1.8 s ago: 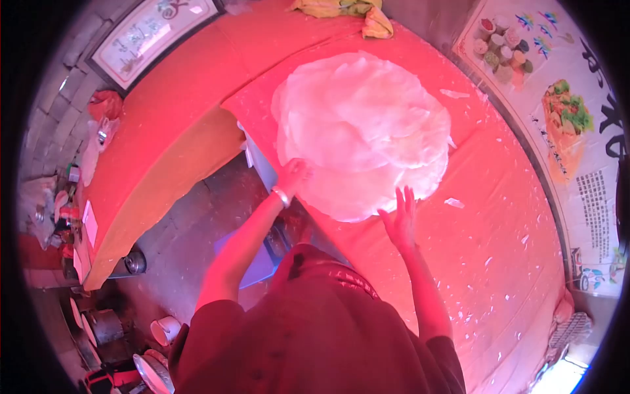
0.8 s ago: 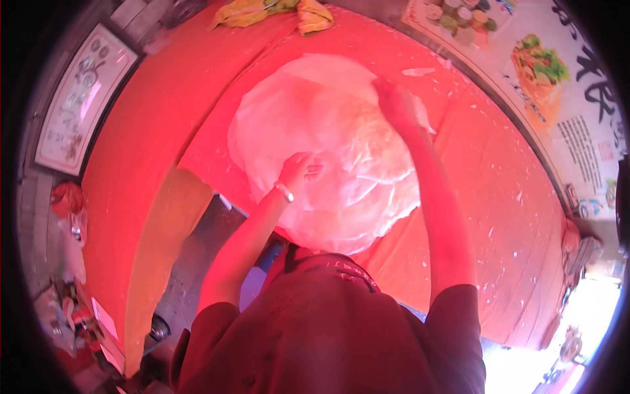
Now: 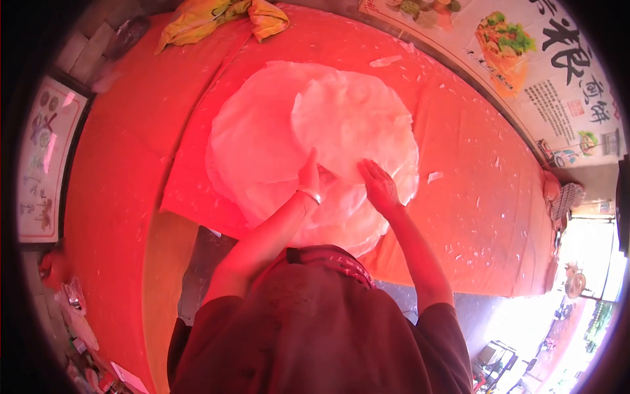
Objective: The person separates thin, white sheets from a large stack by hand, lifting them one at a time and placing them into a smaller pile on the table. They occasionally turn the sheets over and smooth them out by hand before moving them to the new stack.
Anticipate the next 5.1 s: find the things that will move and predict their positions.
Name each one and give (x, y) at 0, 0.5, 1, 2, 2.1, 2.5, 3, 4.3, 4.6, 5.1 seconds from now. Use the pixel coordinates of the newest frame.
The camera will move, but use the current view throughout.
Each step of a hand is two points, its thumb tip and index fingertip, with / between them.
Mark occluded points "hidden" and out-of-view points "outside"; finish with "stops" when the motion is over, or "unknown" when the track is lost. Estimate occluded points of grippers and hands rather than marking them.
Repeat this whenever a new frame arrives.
thin white round sheets: (352, 126) (353, 165) (452, 203) (446, 232) stops
left hand: (320, 153)/(327, 158) (322, 215)/(327, 215) (325, 214)/(319, 199) (334, 227)/(336, 201) (331, 227)/(334, 201) (324, 226)/(321, 197) unknown
right hand: (372, 182)/(363, 163) (395, 207)/(389, 199) (468, 246)/(470, 238) (337, 312)/(339, 310) (325, 312)/(329, 308) (292, 292)/(299, 283) (322, 286)/(330, 283) (355, 269)/(361, 268) (351, 266)/(356, 264) (343, 269)/(347, 263)

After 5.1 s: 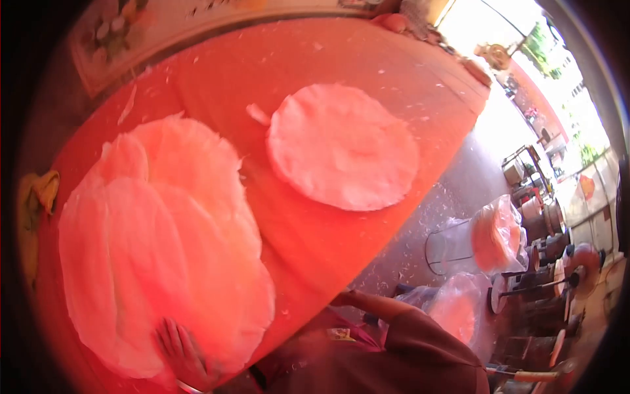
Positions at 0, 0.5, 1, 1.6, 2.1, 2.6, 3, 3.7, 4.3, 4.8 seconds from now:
thin white round sheets: hidden hidden hidden hidden (87, 311) (103, 320) (127, 346) hidden (101, 341) (109, 362)
left hand: (215, 360)/(177, 329) (213, 353)/(181, 328) (209, 355)/(183, 337) (209, 358)/(180, 337) (209, 364)/(175, 338) (139, 385)/(132, 355) (125, 375)/(120, 342) (90, 313)/(92, 311) (134, 361)/(138, 351) outside/(122, 381)
right hand: (324, 300)/(320, 291) (382, 283)/(380, 276) (327, 253)/(329, 220) (276, 290)/(267, 259) (117, 316)/(95, 306) (153, 258)/(121, 267) (200, 322)/(165, 326) unknown

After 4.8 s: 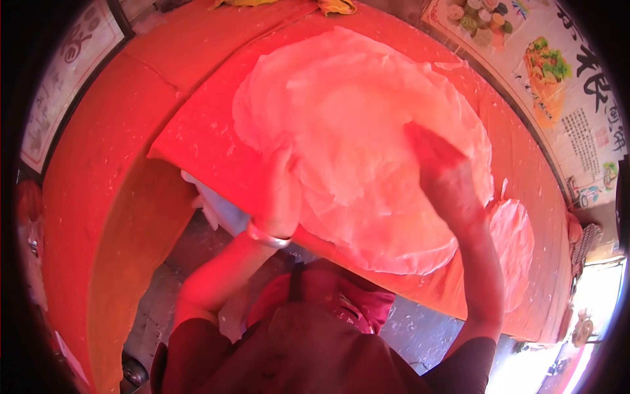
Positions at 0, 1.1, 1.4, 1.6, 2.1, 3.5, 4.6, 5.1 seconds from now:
thin white round sheets: (359, 128) (381, 126) (373, 73) (349, 125) (360, 125) (513, 26) (367, 142) (370, 169)
left hand: (282, 147)/(292, 137) (308, 126)/(323, 122) (251, 145)/(256, 136) (270, 154)/(277, 144) (297, 152)/(319, 144) (311, 157)/(315, 142) (289, 163)/(297, 150) (267, 181)/(280, 168)
right hand: (425, 158)/(411, 130) (415, 179)/(405, 156) (467, 84)/(455, 62) (395, 176)/(378, 151) (382, 184)/(373, 156) unknown

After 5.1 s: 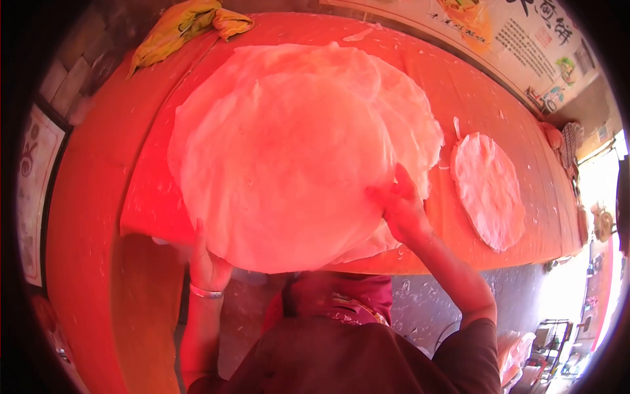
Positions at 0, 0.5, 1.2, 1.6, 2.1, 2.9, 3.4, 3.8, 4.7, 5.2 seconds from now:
thin white round sheets: (287, 172) (289, 172) (303, 173) (471, 156) (488, 189) stops
thin white round sheets: hidden hidden hidden hidden hidden hidden (282, 120) (247, 120) (225, 127) (312, 167)
right hand: (371, 189)/(377, 163) (383, 155)/(387, 155) (382, 157)/(374, 142) (534, 163)/(529, 155) (518, 229)/(517, 225) (493, 224)/(497, 213) (332, 129)/(340, 91) (329, 85)/(317, 74) (285, 100)/(262, 91) (407, 203)/(390, 187)

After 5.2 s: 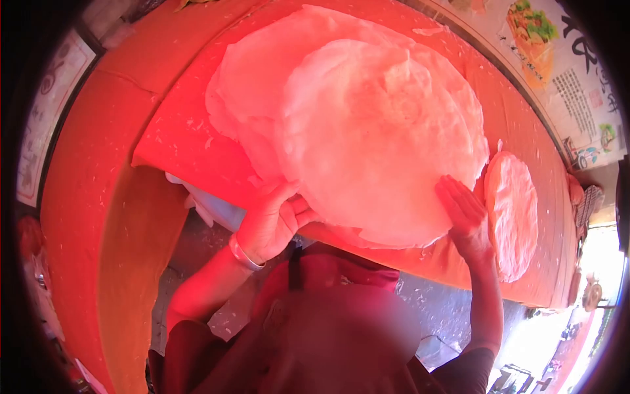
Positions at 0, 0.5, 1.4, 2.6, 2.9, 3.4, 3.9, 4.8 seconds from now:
thin white round sheets: (379, 143) (397, 139) (482, 79) (295, 54) (289, 47) (402, 147) (380, 144) (420, 188)
left hand: (295, 180)/(310, 171) (320, 167)/(336, 167) (304, 110)/(318, 116) (289, 98)/(298, 96) (259, 73)/(306, 71) (295, 140)/(307, 135) (317, 146)/(318, 137) (327, 222)/(344, 206)
right hand: (452, 208)/(443, 188) (406, 228)/(408, 192) unknown

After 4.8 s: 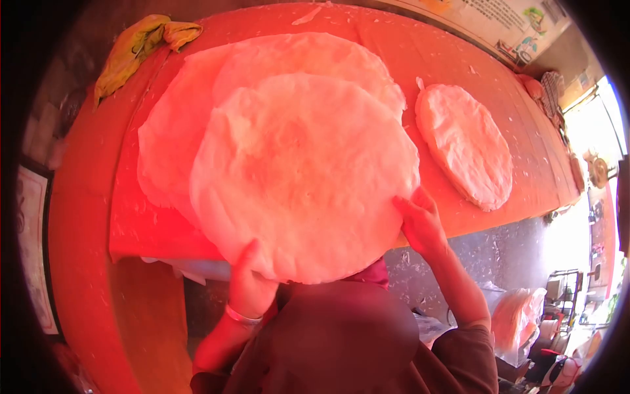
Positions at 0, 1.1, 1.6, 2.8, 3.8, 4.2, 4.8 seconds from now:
thin white round sheets: (305, 177) (505, 140) (501, 148) (420, 154) stops
thin white round sheet: hidden hidden hidden (291, 95) (253, 90) (217, 119) (215, 165)
left hand: (248, 246)/(260, 224) (363, 80)/(365, 77) (432, 118)/(430, 114) (396, 149)/(384, 117) (190, 113)/(194, 110) (272, 202)/(274, 181) (161, 233)/(162, 220)
right hand: (401, 196)/(397, 177) (522, 130)/(518, 119) (508, 174)/(507, 174) (472, 179)/(477, 159) (324, 66)/(318, 65) (296, 23)/(271, 20) (271, 213)/(252, 190)

